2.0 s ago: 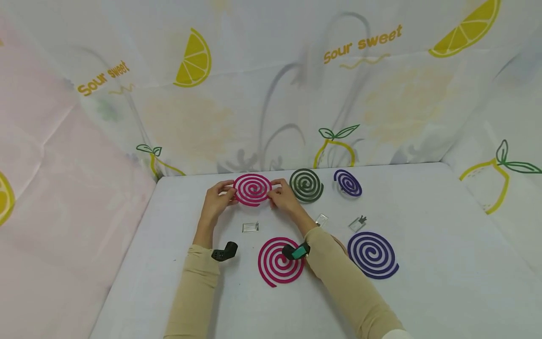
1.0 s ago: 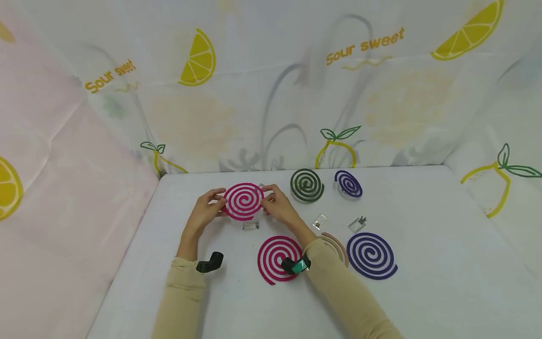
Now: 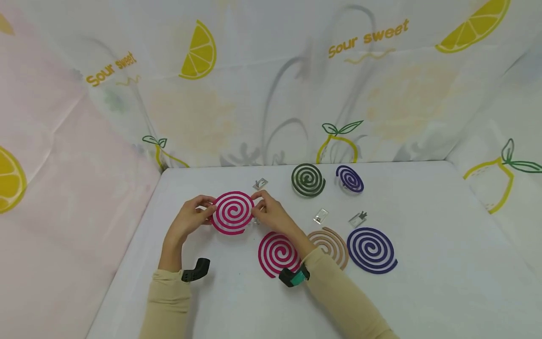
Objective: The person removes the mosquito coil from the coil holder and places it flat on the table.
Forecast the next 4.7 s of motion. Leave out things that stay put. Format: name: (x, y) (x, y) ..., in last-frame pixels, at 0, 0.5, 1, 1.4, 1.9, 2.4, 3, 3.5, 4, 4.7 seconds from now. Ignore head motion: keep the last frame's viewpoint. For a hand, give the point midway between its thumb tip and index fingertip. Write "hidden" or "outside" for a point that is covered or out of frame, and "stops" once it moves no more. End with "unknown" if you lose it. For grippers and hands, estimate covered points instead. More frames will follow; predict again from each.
pink mosquito coil: (232, 213) (231, 220) (233, 229) (233, 234) (233, 239) (234, 245) (235, 247) stops
left hand: (210, 205) (209, 212) (212, 219) (212, 223) (213, 229) (214, 233) (214, 238) (214, 241) (215, 243) (223, 220)
right hand: (247, 204) (245, 213) (249, 221) (248, 226) (247, 231) (248, 235) (249, 236) (249, 236) (249, 237) (255, 231)

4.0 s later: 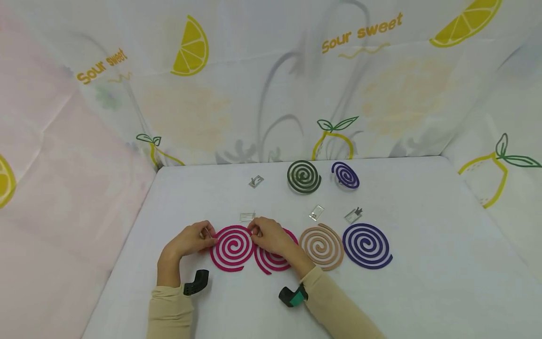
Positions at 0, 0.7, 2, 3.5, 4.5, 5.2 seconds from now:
dark green mosquito coil: (303, 176) (303, 176) (303, 176) (298, 189) (297, 186) (301, 182)
left hand: (210, 241) (218, 218) (287, 180) (283, 192) (282, 188) (284, 184)
right hand: (245, 234) (250, 228) (305, 185) (308, 187) stops

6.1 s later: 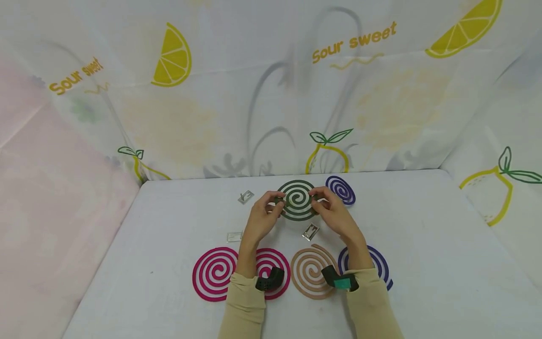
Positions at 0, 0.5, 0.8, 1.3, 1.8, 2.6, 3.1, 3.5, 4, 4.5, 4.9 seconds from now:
dark green mosquito coil: (297, 200) (300, 200) (303, 200) (307, 199) (316, 196) (363, 210) (385, 217) (399, 225) (409, 239) (410, 249) (407, 251)
left hand: (280, 200) (281, 201) (283, 198) (282, 196) (290, 196) (336, 212) (358, 215) (372, 226) (382, 243) (382, 251) (382, 256)
right hand: (306, 199) (309, 199) (312, 198) (317, 195) (329, 189) (379, 199) (404, 206) (414, 212) (419, 223) (417, 233) (415, 236)

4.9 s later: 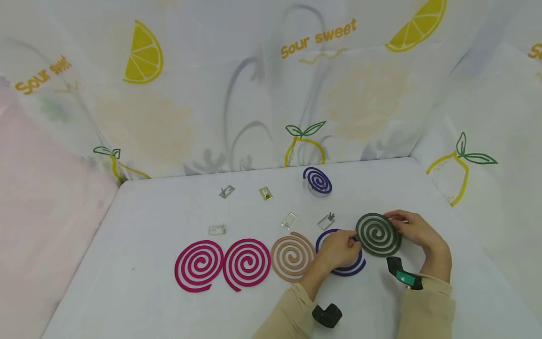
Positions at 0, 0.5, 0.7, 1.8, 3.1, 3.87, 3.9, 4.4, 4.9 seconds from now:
purple mosquito coil: (318, 180) (318, 180) (318, 180) (318, 180) (318, 180) (315, 191) (315, 191) (316, 188) (320, 187)
left hand: (355, 240) (352, 240) (352, 240) (361, 242) (314, 188) (305, 194) (305, 194) (306, 192) (304, 186)
right hand: (385, 220) (381, 221) (381, 222) (384, 215) (344, 191) (326, 190) (326, 190) (327, 187) (331, 186)

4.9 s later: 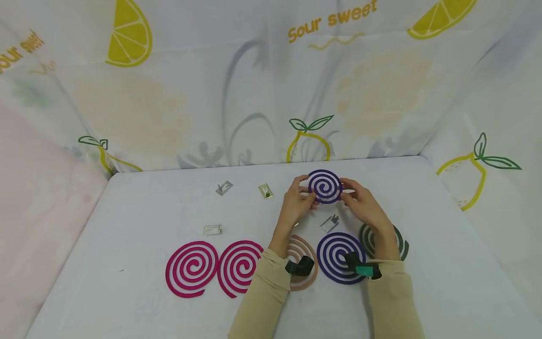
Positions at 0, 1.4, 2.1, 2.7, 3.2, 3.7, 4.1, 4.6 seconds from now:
purple mosquito coil: (324, 186) (341, 191) (349, 195) (351, 200) (355, 205) stops
left hand: (307, 185) (320, 189) (327, 197) (330, 204) (335, 208) stops
right hand: (337, 186) (355, 187) (365, 187) (365, 191) (368, 194) stops

